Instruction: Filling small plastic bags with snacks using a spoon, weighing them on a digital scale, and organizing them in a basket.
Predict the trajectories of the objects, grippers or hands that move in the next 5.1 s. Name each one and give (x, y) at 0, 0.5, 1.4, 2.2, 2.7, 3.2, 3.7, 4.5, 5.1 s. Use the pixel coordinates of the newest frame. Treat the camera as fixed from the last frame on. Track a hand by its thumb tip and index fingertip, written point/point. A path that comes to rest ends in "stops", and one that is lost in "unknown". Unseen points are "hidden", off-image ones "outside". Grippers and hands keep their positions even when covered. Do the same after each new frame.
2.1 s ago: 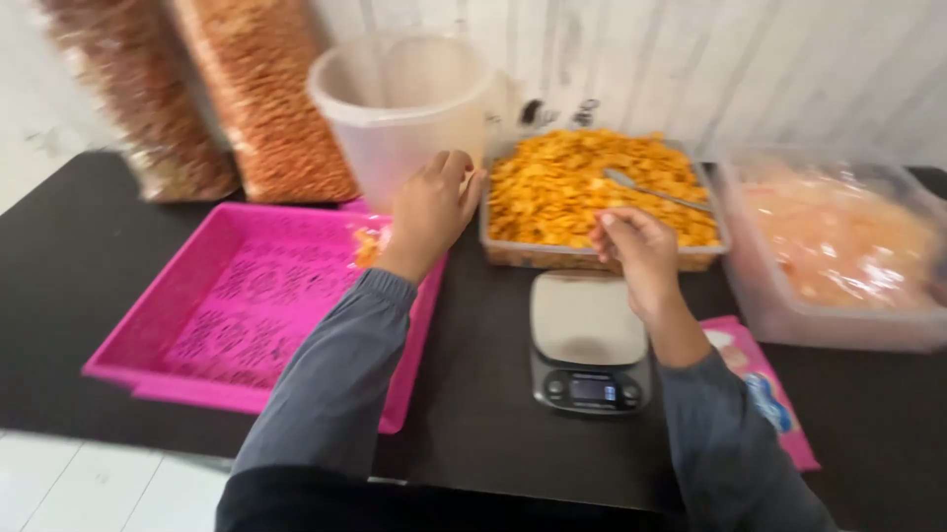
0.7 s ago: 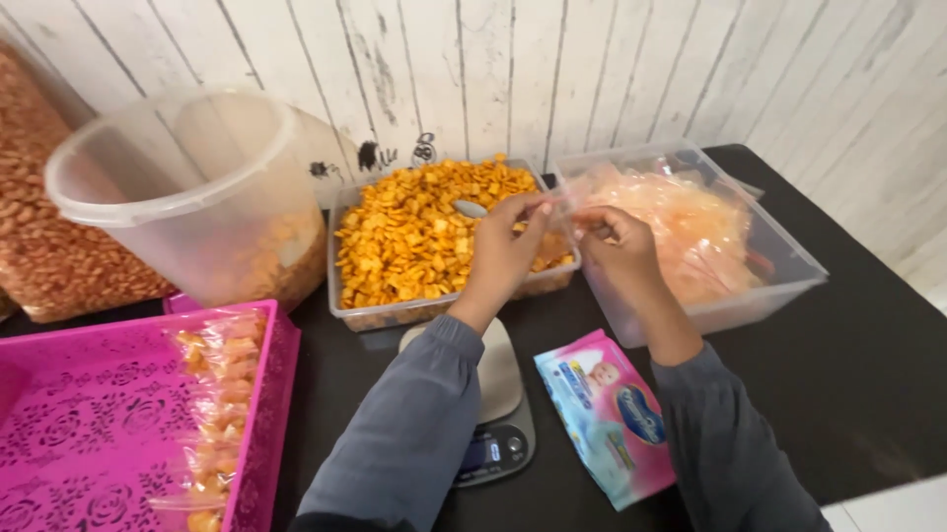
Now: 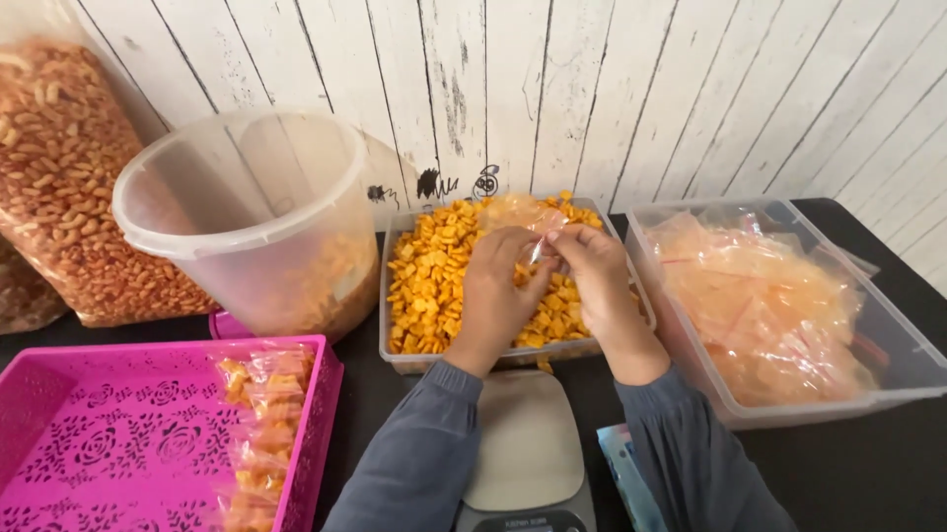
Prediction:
metal spoon: (583, 285) (583, 285) hidden (562, 262) (568, 241) (563, 246) (563, 230) (530, 230) (575, 220)
small clear zip bag: (524, 225) (505, 219) (516, 242) (486, 239) (458, 224) (460, 229) (466, 250) (479, 250) (447, 232)
left hand: (553, 264)/(540, 240) (512, 247)/(509, 242) (522, 272)/(496, 192) (507, 258)/(478, 208) (477, 240)/(444, 202) (479, 247)/(449, 207) (483, 263)/(457, 219) (499, 264)/(474, 218) (465, 232)/(440, 203)
right hand: (548, 232)/(550, 240) (518, 237)/(527, 233) (543, 239)/(544, 227) (600, 280)/(607, 263) (599, 247)/(595, 245) (590, 235)/(577, 245) (617, 213)/(601, 223) (557, 223)/(552, 222) (615, 211)/(604, 218)

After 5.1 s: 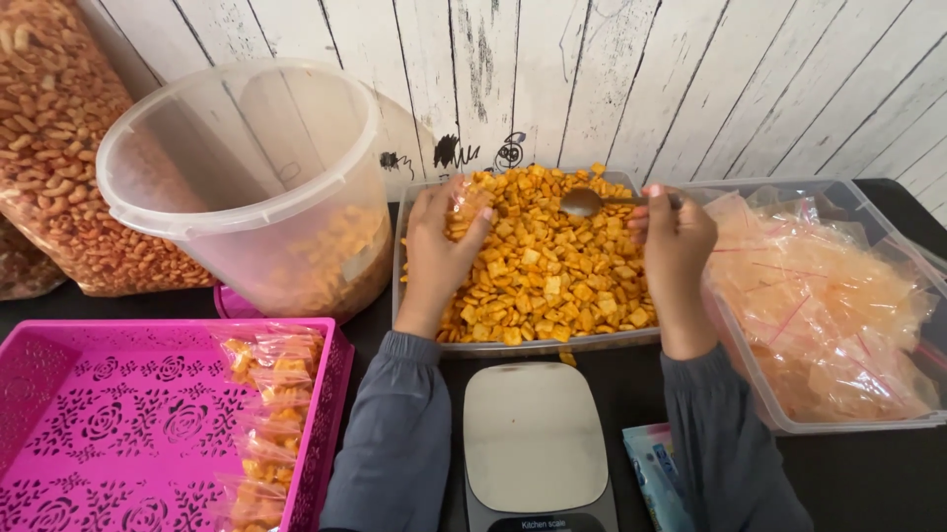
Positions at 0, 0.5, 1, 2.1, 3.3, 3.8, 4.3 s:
metal spoon: (613, 201) (591, 226) (601, 198) (584, 232) hidden (583, 255) (583, 255)
small clear zip bag: (468, 210) (474, 214) (500, 226) (478, 222) (551, 311) (551, 379) (535, 401)
left hand: (487, 211)/(460, 176) (501, 222)/(469, 179) (528, 242)/(493, 188) (453, 200)/(483, 162) (538, 272)/(538, 254) (538, 352)/(535, 340) (502, 375)/(496, 346)
right hand: (659, 191)/(644, 198) (640, 213)/(624, 219) (673, 183)/(651, 191) (619, 213)/(631, 214) (565, 274)/(562, 250) (553, 334)/(555, 324) (551, 363)/(554, 345)

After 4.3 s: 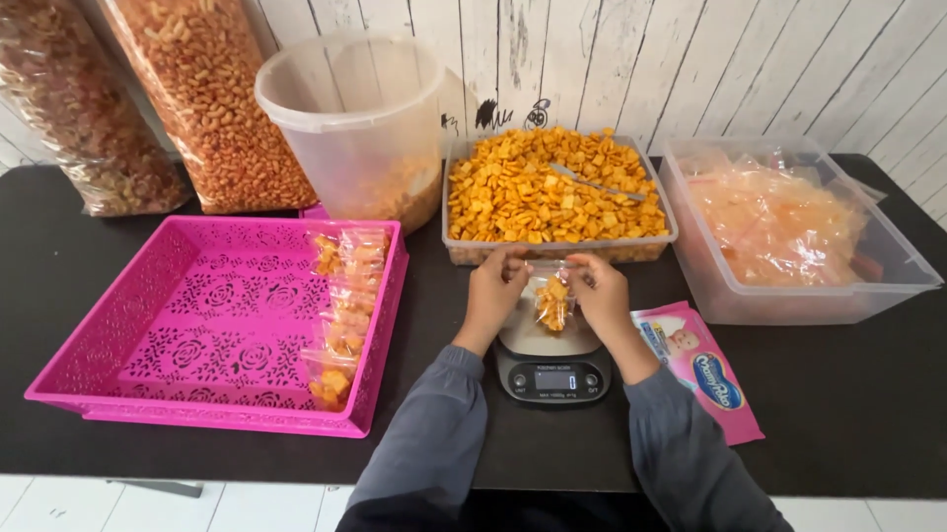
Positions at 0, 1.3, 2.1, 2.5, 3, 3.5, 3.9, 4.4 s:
small clear zip bag: (552, 299) (550, 303) (559, 265) (552, 245) (496, 237) (388, 233) (326, 243) (338, 249)
left hand: (527, 270)/(524, 250) (461, 261)/(465, 259) (555, 244)/(553, 237) (546, 225)/(546, 217) (459, 218)/(457, 210) (365, 218)/(361, 208) (302, 229)/(299, 228) (321, 231)/(307, 220)
right hand: (566, 272)/(569, 258) (590, 269)/(593, 260) (560, 237)/(559, 228) (566, 215)/(569, 206) (522, 209)/(527, 204) (400, 200)/(404, 196) (390, 215)/(390, 213) (419, 216)/(417, 222)

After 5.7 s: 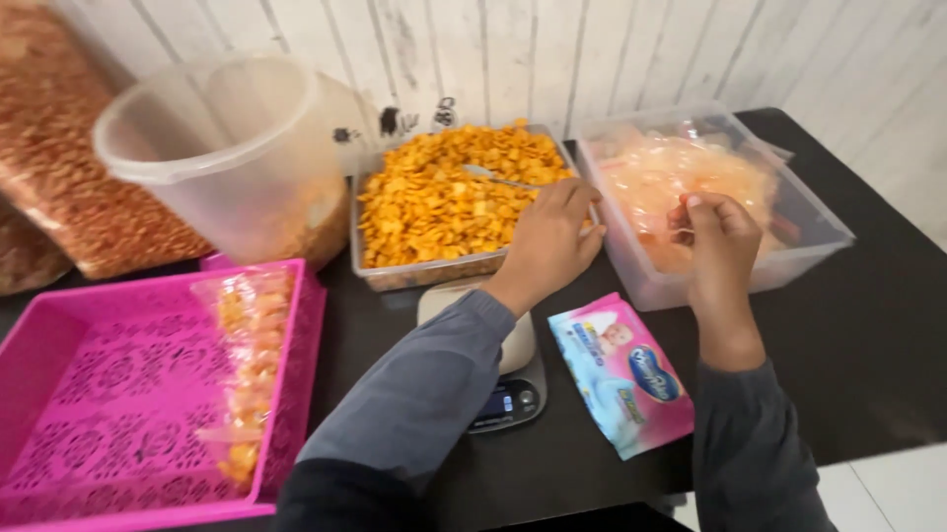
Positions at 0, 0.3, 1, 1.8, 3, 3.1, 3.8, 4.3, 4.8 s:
small clear zip bag: hidden hidden hidden (611, 174) (449, 128) (444, 127) (464, 162) (465, 173) (470, 175)
left hand: (600, 233)/(597, 199) (664, 237)/(650, 202) (654, 244)/(644, 204) (595, 170)/(600, 167) (469, 173)/(464, 169) (471, 170)/(465, 163) (445, 155)/(419, 132) (482, 201)/(442, 114) (482, 198)/(464, 142)
right hand: (692, 200)/(686, 201) (711, 214)/(709, 192) (703, 217)/(705, 191) (696, 214)/(703, 193) (479, 156)/(473, 147) (479, 158)/(473, 149) (492, 160)/(492, 139) (489, 166)/(487, 152) (482, 162)/(481, 154)

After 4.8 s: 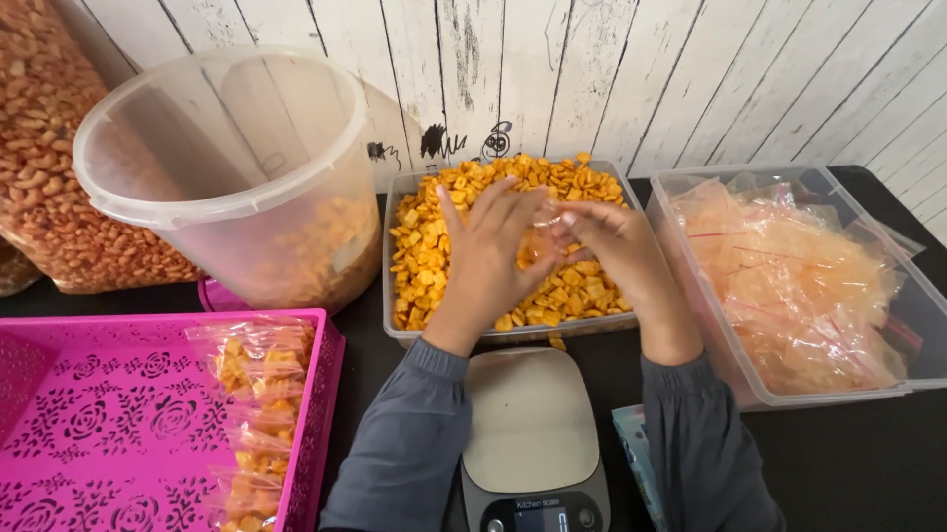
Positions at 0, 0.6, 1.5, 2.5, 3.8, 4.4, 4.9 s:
metal spoon: hidden (573, 224) (551, 220) (543, 215) (594, 224) (582, 201) (541, 213)
small clear zip bag: (545, 231) (495, 205) (482, 220) (479, 228) (464, 218) (480, 226) (492, 228)
left hand: (555, 259)/(546, 193) (531, 235)/(476, 162) (528, 245)/(480, 193) (509, 246)/(474, 209) (502, 246)/(467, 202) (509, 237)/(479, 207) (512, 241)/(483, 202)
right hand: (563, 218)/(557, 204) (615, 241)/(617, 233) (595, 220)/(580, 221) (609, 187)/(594, 198) (659, 193)/(639, 211) (670, 183)/(649, 193) (600, 188)/(586, 193)

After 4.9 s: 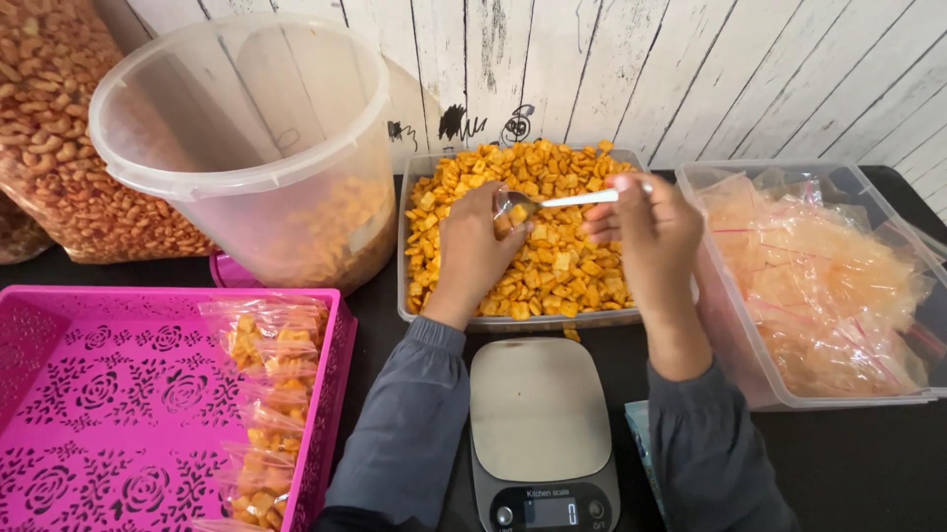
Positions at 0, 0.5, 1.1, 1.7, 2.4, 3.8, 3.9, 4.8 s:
metal spoon: (570, 201) (669, 209) (618, 208) (583, 205) (654, 196) (636, 194) (637, 210) (622, 210)
small clear zip bag: (509, 214) (481, 199) (499, 211) (515, 214) (487, 204) stops
left hand: (528, 229)/(501, 187) (510, 202)/(476, 171) (528, 220)/(492, 181) (541, 240)/(509, 188) (522, 209)/(482, 171) (523, 210)/(481, 170) (528, 203)/(480, 171) (527, 205)/(487, 175)
right hand: (628, 177)/(611, 182) (728, 157)/(705, 185) (698, 190)/(670, 201) (654, 182)/(630, 193) (717, 167)/(687, 181) (693, 169)/(670, 181) (682, 179)/(665, 199) (690, 186)/(663, 204)

